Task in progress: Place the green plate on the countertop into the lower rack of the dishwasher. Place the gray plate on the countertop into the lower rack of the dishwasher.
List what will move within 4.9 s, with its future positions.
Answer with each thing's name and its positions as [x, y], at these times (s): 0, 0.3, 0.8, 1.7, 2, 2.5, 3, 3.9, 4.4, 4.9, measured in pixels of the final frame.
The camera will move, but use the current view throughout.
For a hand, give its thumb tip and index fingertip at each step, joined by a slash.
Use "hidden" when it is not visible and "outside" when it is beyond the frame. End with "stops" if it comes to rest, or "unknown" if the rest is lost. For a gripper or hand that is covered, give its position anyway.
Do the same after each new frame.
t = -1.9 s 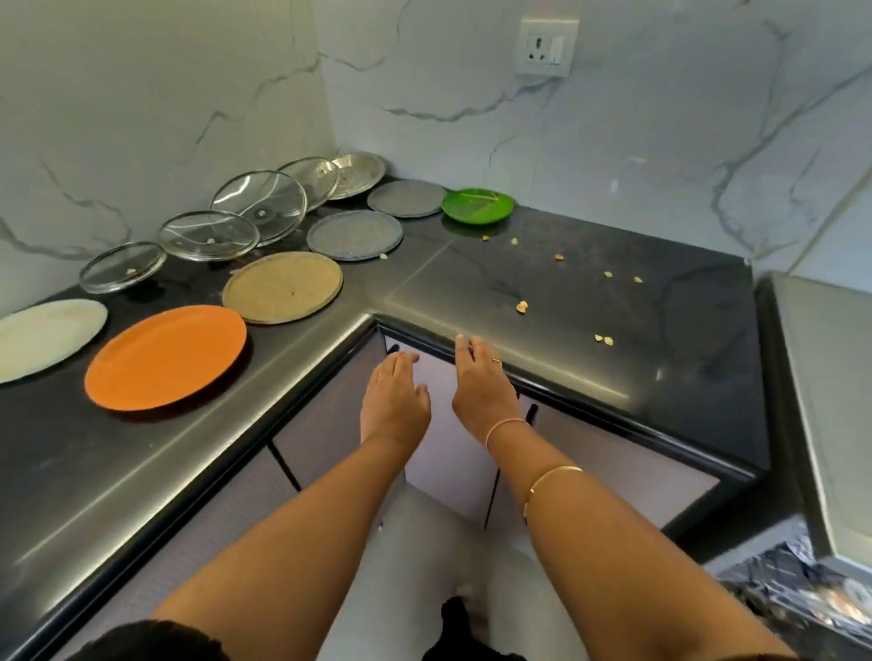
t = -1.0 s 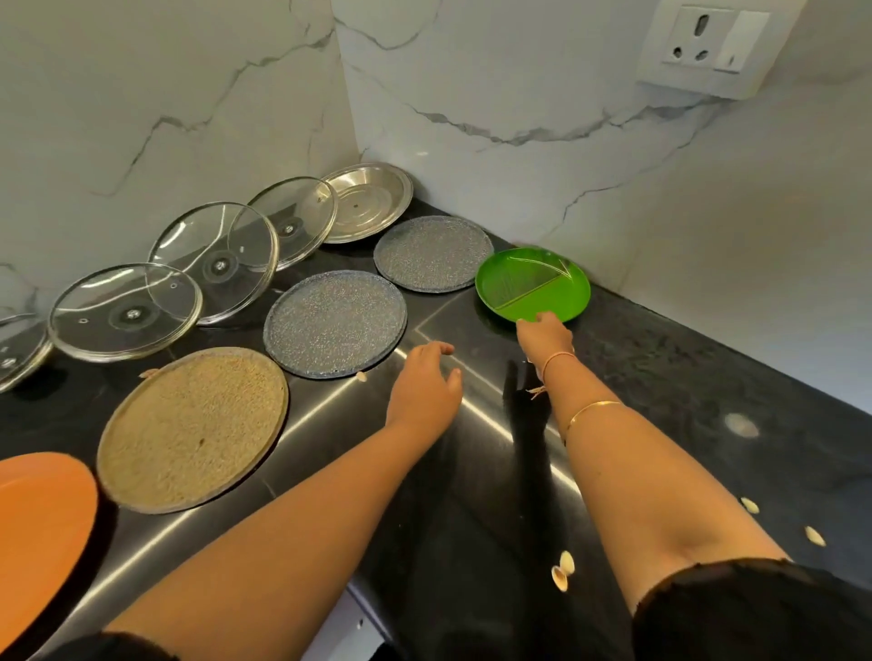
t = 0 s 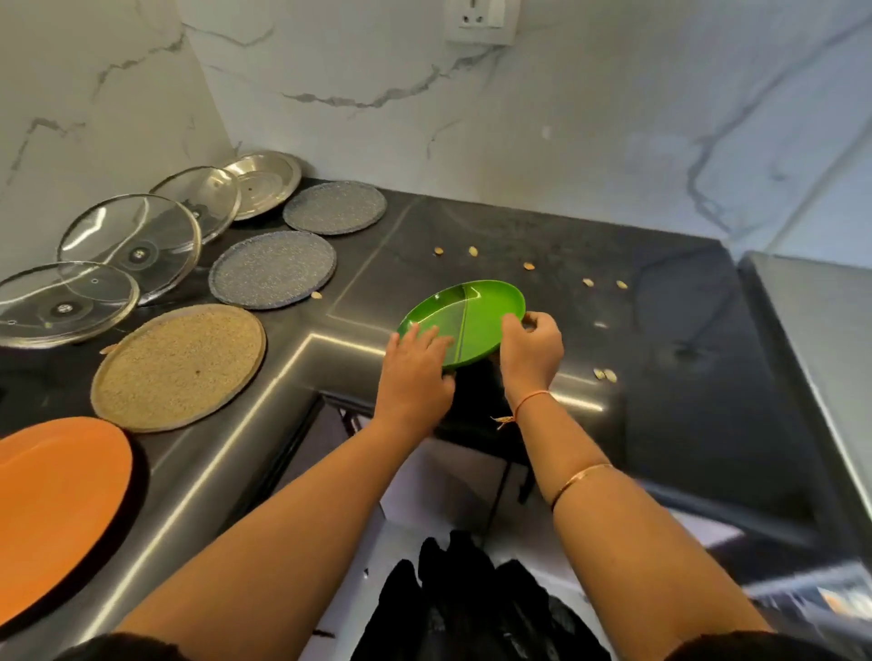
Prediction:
small green plate: [461, 323] [552, 453] outside outside outside outside outside outside stops
left hand: [444, 368]/[447, 327] [546, 544]/[563, 510] outside outside outside outside outside outside outside outside/[225, 625]
right hand: [511, 317]/[514, 317] [632, 454]/[634, 452] outside outside outside outside outside outside outside outside/[319, 619]

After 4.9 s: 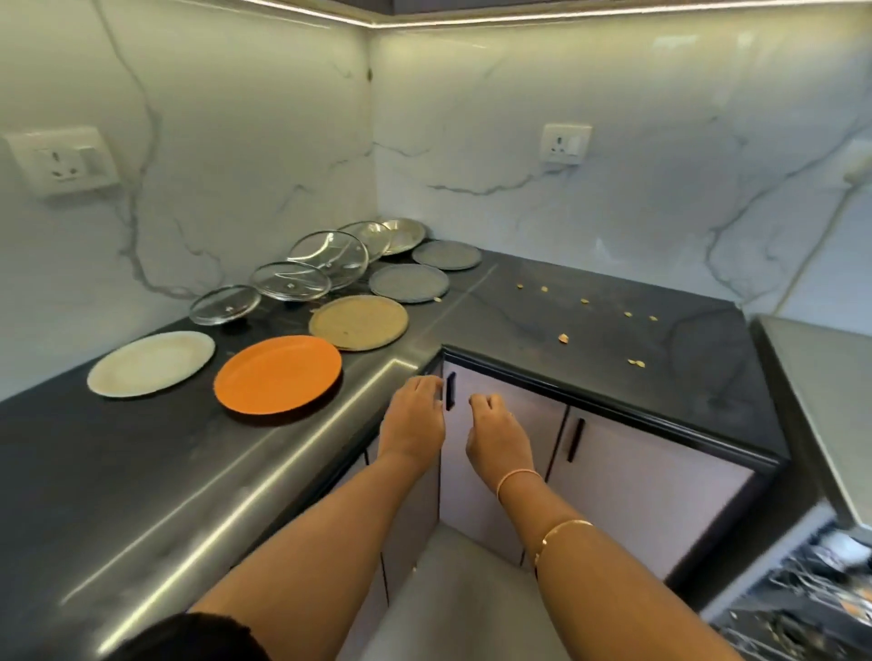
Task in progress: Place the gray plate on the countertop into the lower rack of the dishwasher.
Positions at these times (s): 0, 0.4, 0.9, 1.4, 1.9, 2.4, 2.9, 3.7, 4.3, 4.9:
gray speckled plate: [447, 255] [447, 255] [447, 255] [446, 250] [464, 261] [467, 281] [463, 272] [543, 310] [856, 593] outside
gray speckled plate: [409, 282] [409, 282] [409, 282] [407, 284] [407, 288] [413, 263] [430, 238] [493, 319] [732, 583] outside
left hand: [435, 396]/[438, 378] [381, 358]/[384, 343] [424, 283]/[423, 279] [444, 292]/[423, 292] [435, 293]/[430, 299] [439, 258]/[435, 262] [443, 233]/[436, 239] [507, 304]/[494, 319] [761, 553]/[739, 572] outside
right hand: [483, 422]/[471, 401] [437, 375]/[427, 363] [462, 283]/[458, 278] [456, 264]/[460, 258] [466, 267]/[478, 269] [498, 274]/[513, 273] [493, 245]/[498, 251] [569, 289]/[579, 282] outside outside

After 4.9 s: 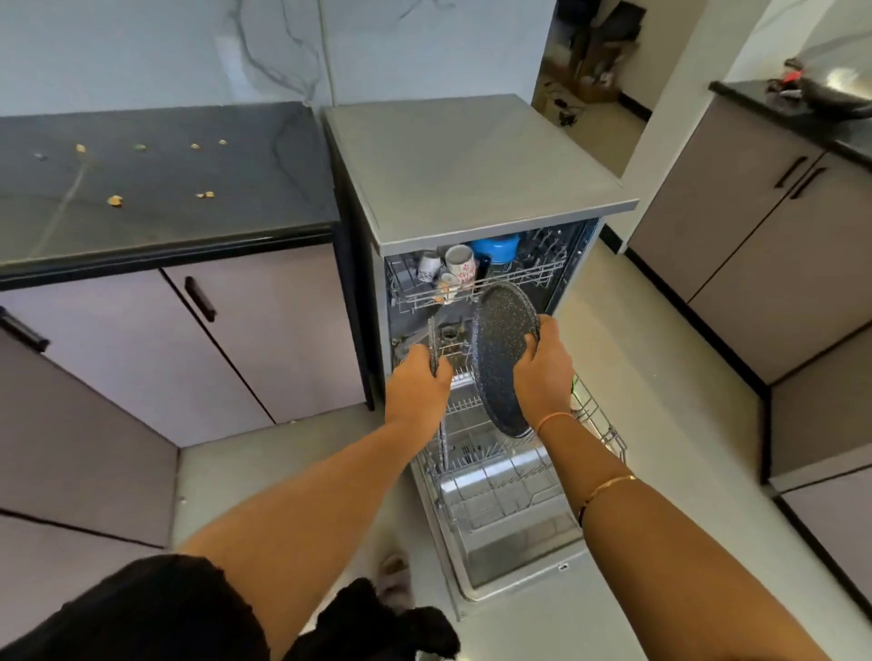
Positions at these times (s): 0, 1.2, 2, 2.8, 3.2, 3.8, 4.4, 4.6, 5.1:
gray speckled plate: [437, 382] [471, 376] [468, 375] [471, 362] [474, 359] [473, 370] [472, 361] stops
left hand: [441, 355]/[430, 374] [467, 375]/[465, 378] [465, 373]/[462, 377] [464, 364]/[460, 366] [467, 362]/[464, 365] [470, 376]/[461, 377] [471, 386]/[445, 376] [468, 381]/[451, 365] [413, 372]/[389, 348]
right hand: [531, 335]/[535, 321] [514, 357]/[515, 345] [503, 362]/[499, 344] [500, 362]/[514, 338] [503, 355]/[511, 337] [503, 356]/[507, 338] [493, 370]/[493, 346] [478, 376]/[472, 349] [428, 344]/[405, 318]

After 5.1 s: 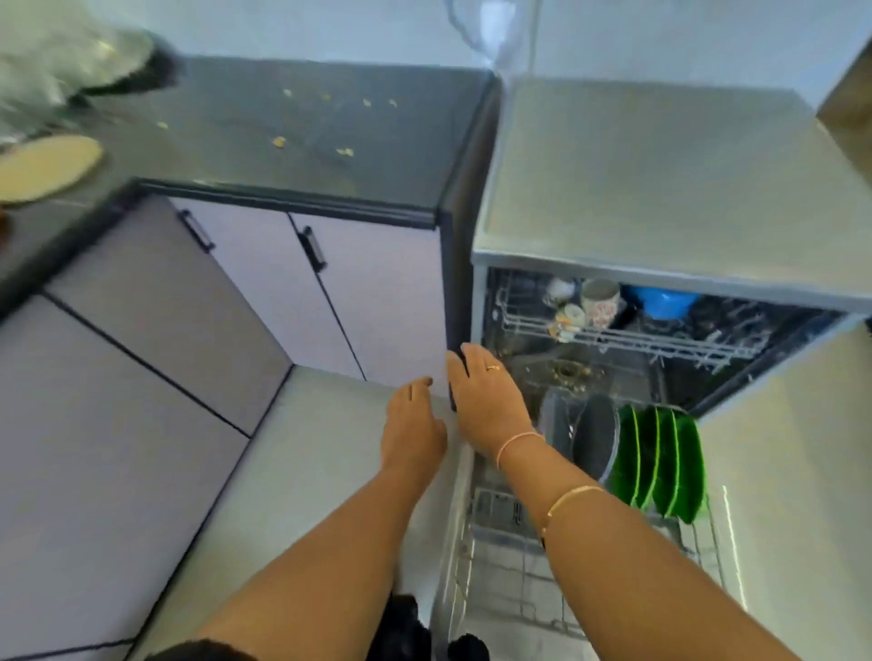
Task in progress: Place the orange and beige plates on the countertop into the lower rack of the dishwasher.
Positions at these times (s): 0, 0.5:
left hand: [435, 411]/[424, 371] [236, 293]/[228, 249]
right hand: [462, 389]/[451, 346] [265, 270]/[248, 218]

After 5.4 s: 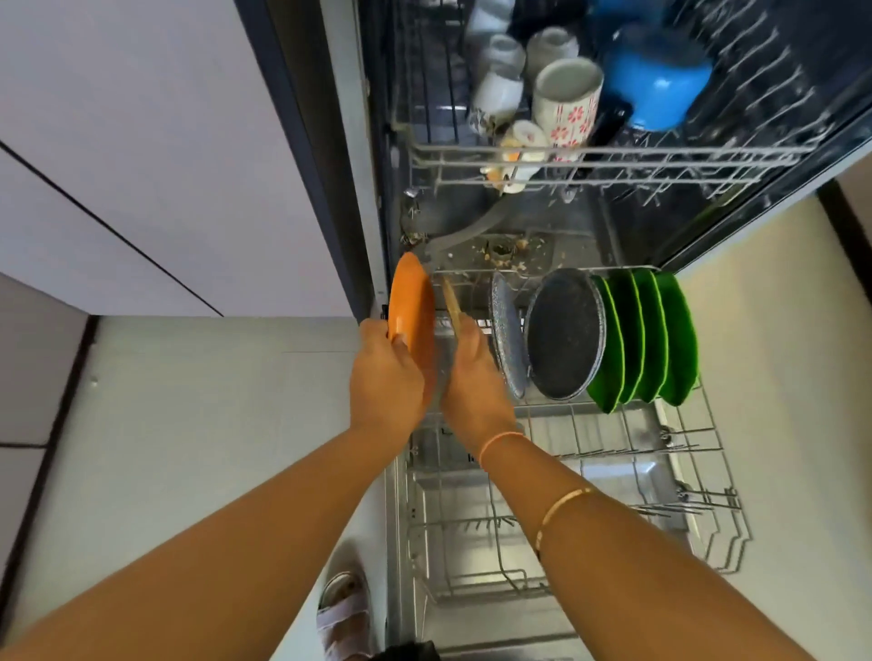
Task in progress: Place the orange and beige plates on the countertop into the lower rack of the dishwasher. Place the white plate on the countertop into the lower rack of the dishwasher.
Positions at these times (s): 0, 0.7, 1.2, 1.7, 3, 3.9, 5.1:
orange plate: [411, 334] [406, 331] [393, 331] [397, 329] [443, 337] [428, 343] hidden
beige speckled plate: [455, 316] [445, 301] [479, 302] [470, 326] [474, 329] [457, 334] hidden
left hand: [396, 327]/[396, 332] [395, 330]/[392, 331] [384, 329]/[382, 334] [388, 329]/[384, 330] [429, 340]/[425, 335] [410, 410]/[396, 365] unknown
right hand: [450, 366]/[454, 312] [430, 342]/[440, 295] [491, 341]/[502, 299] [477, 368]/[482, 339] [466, 377]/[472, 378] [440, 409]/[450, 359] unknown

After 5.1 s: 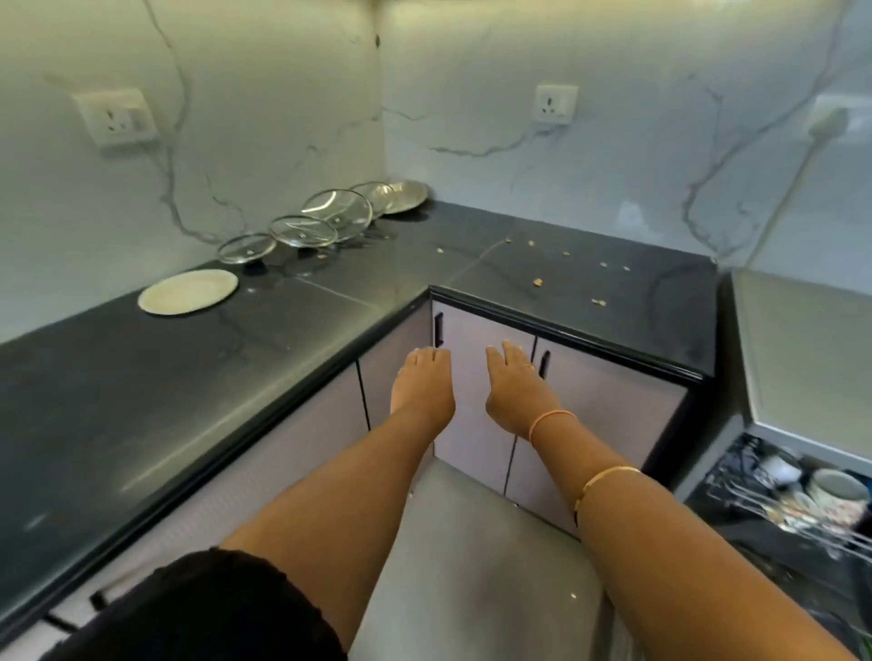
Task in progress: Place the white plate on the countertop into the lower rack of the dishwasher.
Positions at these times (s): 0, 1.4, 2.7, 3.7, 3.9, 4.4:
white plate: [188, 292] [188, 292] [369, 283] [610, 439] [682, 505] [797, 636]
left hand: [438, 380]/[443, 348] [255, 292]/[246, 290] [400, 269]/[390, 271] [580, 479]/[594, 463] [601, 502]/[611, 489] [672, 595]/[669, 577]
right hand: [498, 386]/[492, 337] [334, 277]/[323, 267] [388, 252]/[386, 259] [641, 467]/[651, 445] [716, 539]/[727, 514] outside/[815, 635]

